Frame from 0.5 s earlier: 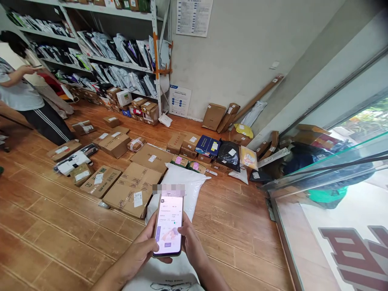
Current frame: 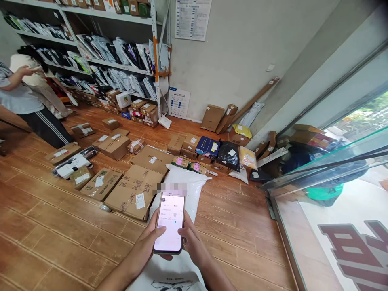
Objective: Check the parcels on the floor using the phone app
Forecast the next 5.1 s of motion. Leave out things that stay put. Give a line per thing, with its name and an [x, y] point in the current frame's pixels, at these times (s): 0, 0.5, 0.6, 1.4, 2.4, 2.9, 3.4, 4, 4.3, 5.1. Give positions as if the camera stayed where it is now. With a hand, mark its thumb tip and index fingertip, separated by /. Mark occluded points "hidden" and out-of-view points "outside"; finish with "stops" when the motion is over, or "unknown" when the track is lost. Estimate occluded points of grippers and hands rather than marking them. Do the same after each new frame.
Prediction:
left hand: [166, 223]/[164, 207] [166, 226]/[165, 206] [164, 232]/[165, 206] [163, 241]/[170, 209] [162, 241]/[169, 210] [169, 238]/[168, 210] [166, 224]/[166, 208] [165, 244]/[163, 207] [162, 243]/[164, 206] [162, 242]/[164, 205]
right hand: [179, 231]/[171, 210] [177, 233]/[171, 210] [179, 233]/[172, 207] [182, 243]/[173, 211] [179, 249]/[171, 212] [174, 245]/[172, 212] [171, 241]/[171, 213] [177, 235]/[172, 211] [172, 234]/[171, 210] [172, 232]/[171, 211]

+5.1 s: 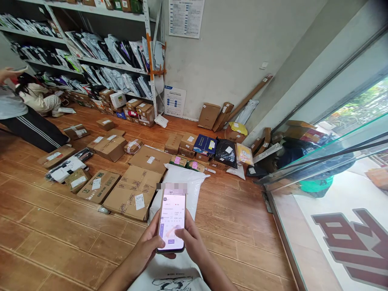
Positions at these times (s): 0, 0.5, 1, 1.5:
left hand: [165, 241]/[165, 204] [166, 220]/[165, 206] stops
right hand: [174, 231]/[172, 209] [177, 236]/[172, 211] [181, 219]/[173, 206] [179, 231]/[172, 207]

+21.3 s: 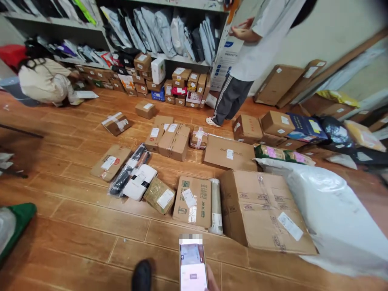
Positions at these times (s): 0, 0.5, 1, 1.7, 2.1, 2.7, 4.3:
smartphone: [193, 259] [154, 229] [158, 209] [158, 208] [157, 207] [153, 212] [138, 215]

